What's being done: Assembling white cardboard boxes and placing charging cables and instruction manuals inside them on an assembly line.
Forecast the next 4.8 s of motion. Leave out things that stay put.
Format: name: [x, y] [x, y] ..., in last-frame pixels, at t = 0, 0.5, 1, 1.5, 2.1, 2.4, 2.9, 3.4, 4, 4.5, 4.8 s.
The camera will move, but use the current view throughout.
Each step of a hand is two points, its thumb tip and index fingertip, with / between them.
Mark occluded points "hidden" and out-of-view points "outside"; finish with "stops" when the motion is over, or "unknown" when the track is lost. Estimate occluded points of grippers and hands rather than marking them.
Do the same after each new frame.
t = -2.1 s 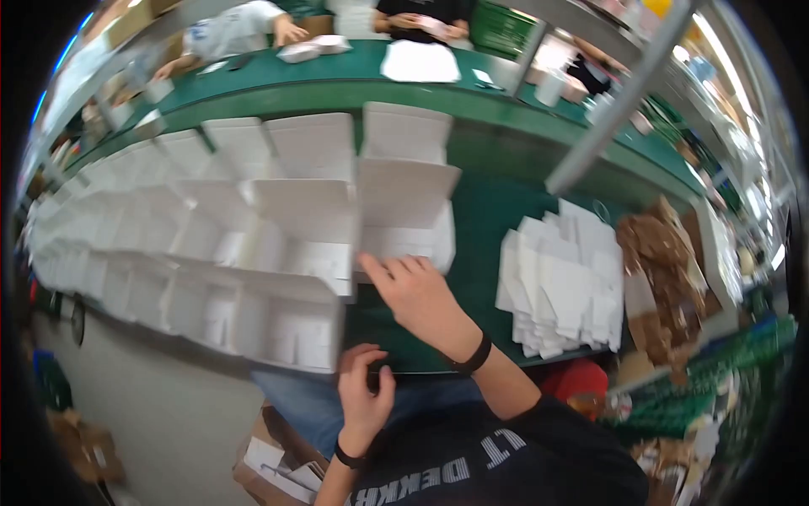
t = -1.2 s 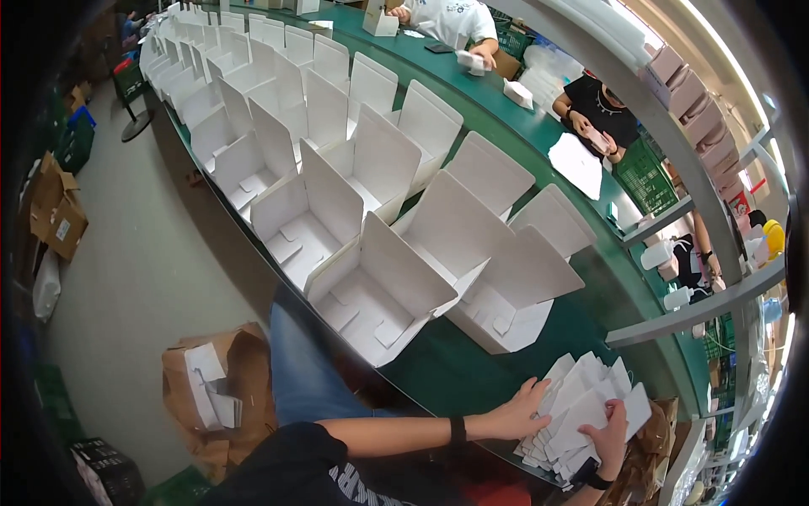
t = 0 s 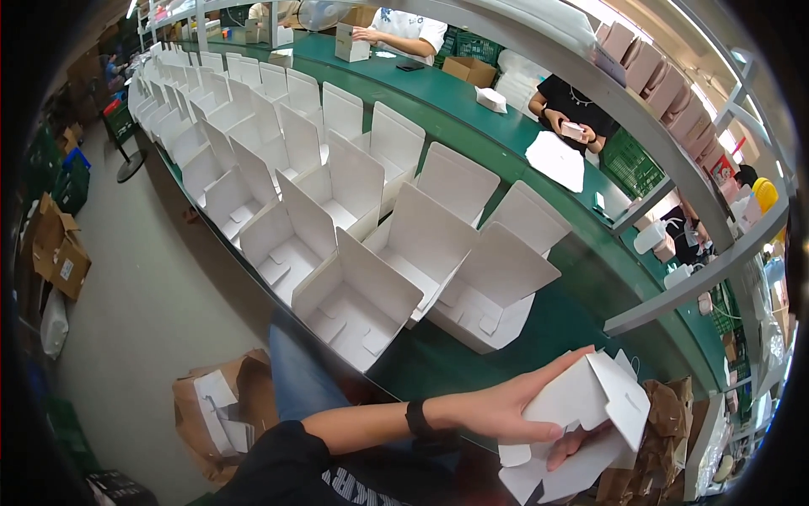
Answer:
white cardboard box: [575, 424] [594, 403] [601, 388] [615, 399] [601, 415] [593, 404] [526, 468] [466, 371] [460, 357] stops
white cardboard box: hidden hidden hidden hidden hidden hidden hidden [588, 410] [589, 424] [590, 470] [576, 442]
left hand: [558, 433]/[587, 349] [588, 398]/[601, 327] [586, 384]/[599, 335] [572, 413]/[597, 411] [553, 456]/[622, 441] [569, 452]/[614, 471] [473, 458]/[484, 486] [373, 423]/[378, 413] [446, 478]/[459, 479] [539, 400]/[561, 387] [546, 436]/[562, 386]
right hand: [600, 441]/[567, 432] [581, 449]/[626, 401] [554, 446]/[622, 404] [586, 440]/[629, 411] [602, 465]/[638, 425] [602, 442]/[627, 412] [508, 466]/[519, 428] [424, 406]/[427, 398] [576, 425]/[596, 403] [593, 457]/[604, 441] [565, 461]/[565, 430]

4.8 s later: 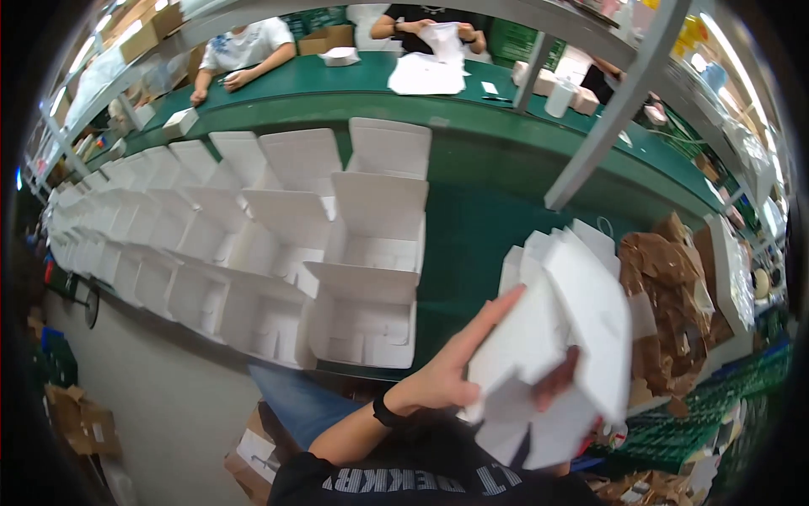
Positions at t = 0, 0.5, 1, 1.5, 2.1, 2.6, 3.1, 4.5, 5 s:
white cardboard box: [556, 348] [579, 348] [597, 331] [578, 325] [547, 339] [574, 207] [470, 192] [477, 193] [477, 193]
white cardboard box: hidden hidden hidden hidden hidden hidden hidden [536, 358] [565, 347]
left hand: [492, 365]/[507, 294] [547, 375]/[545, 281] [576, 368]/[610, 334] [571, 371]/[594, 349] [573, 398]/[620, 383] [518, 378]/[497, 320] [500, 404]/[508, 350] [519, 378]/[511, 291] [547, 363]/[572, 305]
right hand: [560, 370]/[551, 332] [560, 356]/[566, 303] [618, 369]/[629, 334] [586, 346]/[598, 288] [526, 309]/[502, 228] [553, 275]/[562, 222] [465, 228]/[461, 211] [572, 389]/[564, 343] [559, 391]/[595, 339]

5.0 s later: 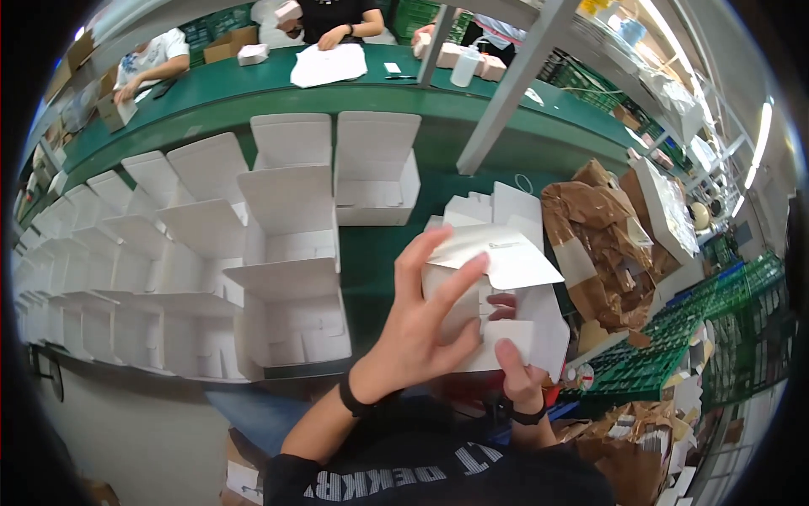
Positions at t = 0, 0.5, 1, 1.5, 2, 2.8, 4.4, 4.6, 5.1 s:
white cardboard box: [493, 301] [507, 279] [484, 300] [471, 280] [379, 220] [404, 210] [379, 217] stops
white cardboard box: hidden hidden hidden hidden [481, 239] [481, 239] [508, 311] [527, 323] [514, 291]
left hand: [478, 320]/[485, 257] [496, 376]/[526, 328] [479, 390]/[522, 371] [430, 368]/[456, 358] [427, 383]/[424, 344] [454, 322]/[438, 278] [456, 337]/[485, 242] [502, 353]/[490, 245] [501, 310]/[471, 235]
right hand: [501, 345]/[524, 287] [511, 327]/[556, 263] [515, 329]/[541, 253] [520, 323]/[509, 254] [371, 285]/[360, 269] [418, 269]/[411, 242] [589, 323]/[561, 312] [573, 335]/[555, 319] [509, 338]/[550, 281]

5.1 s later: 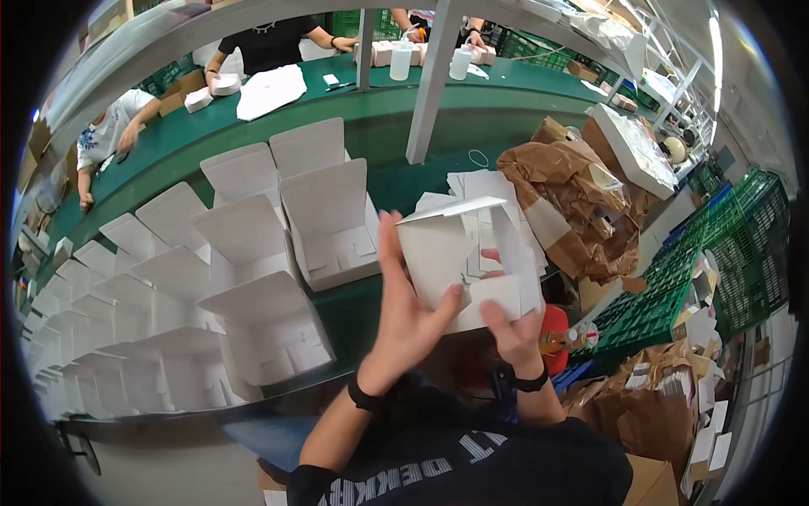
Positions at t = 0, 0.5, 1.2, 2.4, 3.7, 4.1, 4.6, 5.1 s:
white cardboard box: [465, 263] [479, 281] [490, 303] [238, 349] hidden hidden hidden hidden
left hand: [459, 285]/[409, 219] [472, 321]/[500, 277] [469, 369]/[516, 326] [251, 437]/[251, 426] unknown
right hand: [476, 311]/[507, 246] [540, 319]/[522, 244] [548, 312]/[529, 247] [276, 456]/[291, 446] [93, 42]/[101, 34] unknown

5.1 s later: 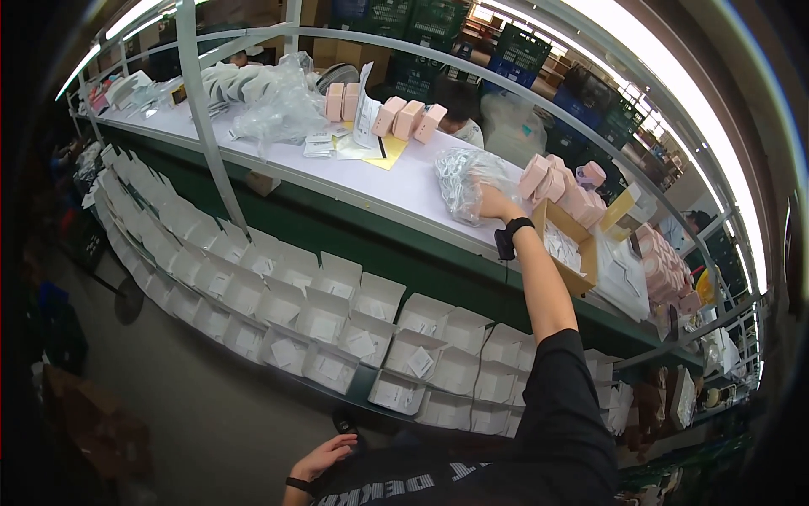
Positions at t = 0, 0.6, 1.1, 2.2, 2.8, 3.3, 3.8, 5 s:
clear plastic bag of cables: [470, 185] [463, 175] [468, 183] [460, 210] stops
bunch of white charging cables: hidden hidden [482, 194] [522, 100] [528, 323] [462, 390] [479, 366] [442, 382]
left hand: [349, 448]/[355, 437] [339, 438]/[345, 429] [346, 431]/[351, 419] [338, 404]/[347, 391] [396, 368]/[417, 358] [461, 372]/[485, 378] [472, 360]/[487, 356] [439, 370]/[453, 365]
right hand: [467, 209]/[473, 188] [464, 181]/[461, 168] [484, 205]/[482, 186] [529, 99]/[531, 96] [547, 314]/[533, 299] [467, 400]/[472, 384] [486, 379]/[493, 350] [493, 376]/[497, 370]

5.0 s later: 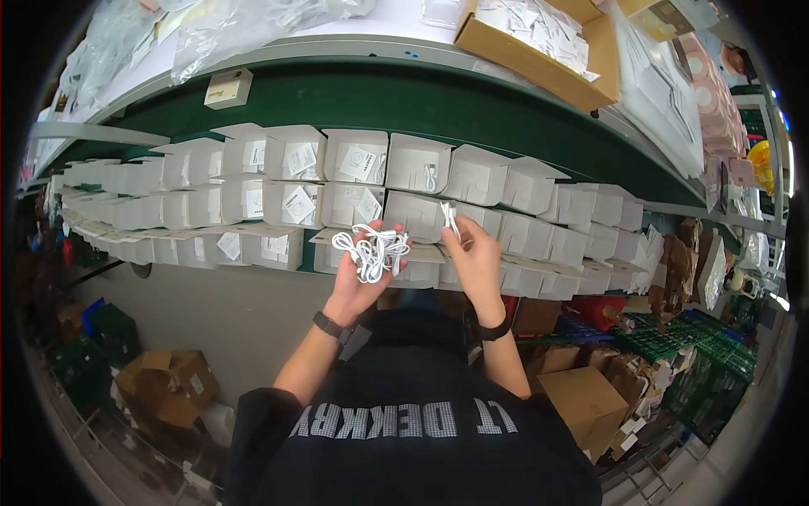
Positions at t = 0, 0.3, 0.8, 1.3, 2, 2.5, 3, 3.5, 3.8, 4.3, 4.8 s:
bunch of white charging cables: [372, 252] [389, 263] [388, 270] [371, 277] [394, 270] [427, 268] [449, 251] [444, 314] [442, 308] [450, 313] [507, 283]
coiled white charging cable: [450, 219] [435, 220] [410, 223] stops
coiled white charging cable: hidden hidden hidden hidden [469, 254] [470, 216] stops
coiled white charging cable: hidden hidden hidden hidden hidden [430, 249] [497, 186] [489, 182] stops
left hand: [366, 234]/[385, 223] [385, 248]/[404, 244] [380, 247]/[397, 250] [362, 255]/[380, 261] [389, 252]/[406, 261] [427, 243]/[441, 249] [448, 230]/[464, 235] [458, 296]/[465, 306] [448, 288]/[463, 298] [463, 313]/[471, 308] [515, 287]/[518, 273]
right hand: [444, 235]/[454, 222] [402, 273]/[410, 257] [422, 278]/[426, 275] [421, 282]/[427, 271] [468, 261]/[470, 260] [444, 259]/[449, 246] [509, 202]/[514, 195] [481, 291]/[479, 284] [479, 301]/[485, 293] [483, 310]/[490, 302] [526, 300]/[526, 292]

